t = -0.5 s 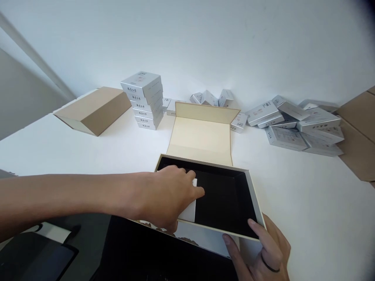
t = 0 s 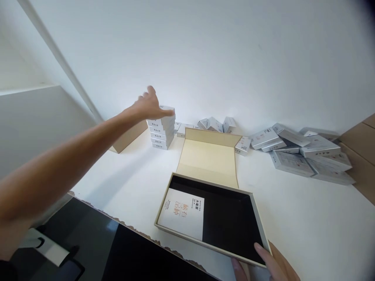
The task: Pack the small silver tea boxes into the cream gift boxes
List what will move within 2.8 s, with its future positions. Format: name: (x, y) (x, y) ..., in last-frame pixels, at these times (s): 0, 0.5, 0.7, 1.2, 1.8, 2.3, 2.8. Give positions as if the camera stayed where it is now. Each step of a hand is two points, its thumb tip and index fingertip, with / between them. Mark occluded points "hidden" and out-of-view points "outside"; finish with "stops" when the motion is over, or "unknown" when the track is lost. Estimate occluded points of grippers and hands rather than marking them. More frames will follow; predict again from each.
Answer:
cream gift box: (211, 212) (209, 212) (205, 194) stops
silver tea box: (162, 112) (209, 137) (232, 204) (232, 194) (158, 211) (232, 246) (229, 227)
silver tea box: (161, 121) (208, 151) (233, 226) (228, 229) (228, 222) hidden hidden
left hand: (175, 116)/(156, 92) (206, 162)/(207, 119) (220, 229)/(233, 182) (236, 228)/(229, 184) (163, 228)/(157, 183) (202, 247)/(243, 213) (192, 245)/(201, 203)

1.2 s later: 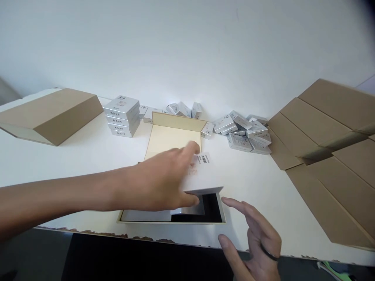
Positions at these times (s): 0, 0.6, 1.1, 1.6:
silver tea box: (196, 173) (120, 205) (195, 216) (194, 201)
left hand: (198, 202)/(194, 164) (125, 222)/(116, 175) (168, 227)/(204, 189) (161, 225)/(169, 186)
right hand: (227, 229)/(248, 205) (186, 212)/(178, 187) (191, 239)/(202, 180) (195, 249)/(178, 189)

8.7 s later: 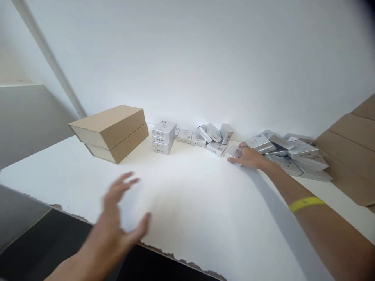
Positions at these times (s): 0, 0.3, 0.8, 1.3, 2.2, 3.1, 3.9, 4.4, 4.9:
silver tea box: (236, 154) (233, 172) (204, 178) (207, 175) (204, 192) (209, 190) (209, 186) (206, 187) hidden
silver tea box: (216, 148) (216, 148) (216, 147) (218, 152) (207, 178) (211, 179) (210, 174) (204, 182) hidden
silver tea box: (227, 133) (227, 133) (227, 133) (227, 133) (227, 133) (237, 147) (232, 153) (209, 170) (208, 173)
right hand: (229, 157)/(238, 148) (230, 167)/(239, 168) (210, 149)/(226, 142) (213, 157)/(225, 151) (211, 177)/(218, 176) (231, 150)/(240, 147) (229, 140)/(237, 147) (216, 158)/(223, 170) (220, 146)/(224, 142)

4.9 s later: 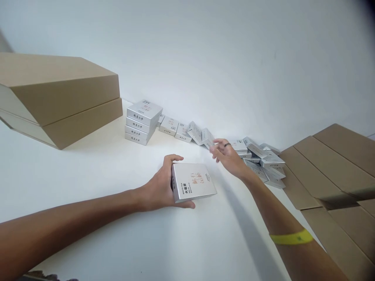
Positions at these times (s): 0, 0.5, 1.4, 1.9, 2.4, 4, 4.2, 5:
silver tea box: hidden hidden (193, 201) (193, 201) (188, 201) (196, 201) (205, 175) (206, 181)
silver tea box: hidden hidden (195, 195) (195, 195) (190, 194) (197, 193) (204, 182) (205, 194)
silver tea box: (193, 181) (196, 179) (198, 189) (198, 189) (193, 181) (199, 185) (204, 193) (202, 207)
silver tea box: (208, 139) (212, 139) (211, 177) (216, 184) (253, 197) (210, 177) (207, 235) (203, 252)
left hand: (194, 210)/(182, 162) (195, 200)/(188, 169) (185, 161)/(176, 156) (193, 170)/(176, 157) (198, 203)/(198, 175) unknown
right hand: (209, 147)/(212, 142) (211, 140)/(215, 141) (217, 160)/(206, 168) (201, 192)/(220, 149) (203, 182)/(243, 170) (216, 168)/(205, 169) (215, 231)/(222, 180) (207, 248)/(219, 188)

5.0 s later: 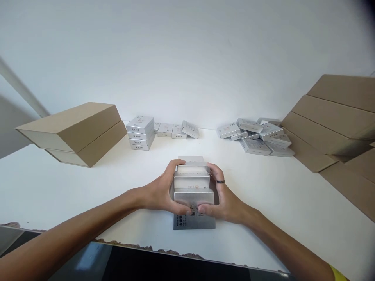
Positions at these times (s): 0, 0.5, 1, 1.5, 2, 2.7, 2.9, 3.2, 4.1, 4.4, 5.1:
silver tea box: (191, 160) (191, 160) (192, 162) (196, 158) (194, 165) (194, 165) (194, 165) (196, 165) (198, 158) (198, 165) (184, 154)
silver tea box: (192, 170) (191, 169) (191, 174) (191, 174) (191, 174) (191, 174) (191, 174) (193, 173) (199, 167) (198, 173) (180, 163)
silver tea box: (192, 180) (192, 179) (193, 187) (193, 187) (193, 187) (193, 187) (193, 187) (186, 185) (199, 179) (199, 184) (180, 174)
silver tea box: (194, 208) (195, 209) (196, 219) (196, 219) (196, 219) (200, 216) (198, 208) (201, 200) (200, 194) (199, 198) (177, 197)
left hand: (189, 213)/(186, 163) (191, 218)/(184, 164) (186, 151)/(181, 150) (187, 157)/(183, 147) (175, 223)/(176, 157) (168, 230)/(174, 162) (170, 239)/(174, 161) (183, 213)/(177, 164) (193, 213)/(192, 160) (187, 222)/(190, 164) (179, 218)/(194, 150)
right hand: (199, 207)/(205, 164) (200, 207)/(207, 165) (203, 154)/(202, 154) (207, 162)/(208, 147) (208, 218)/(215, 163) (223, 229)/(215, 223) (215, 236)/(213, 224) (204, 216)/(213, 163) (200, 211)/(204, 161) (201, 215)/(205, 163) (191, 224)/(203, 160)

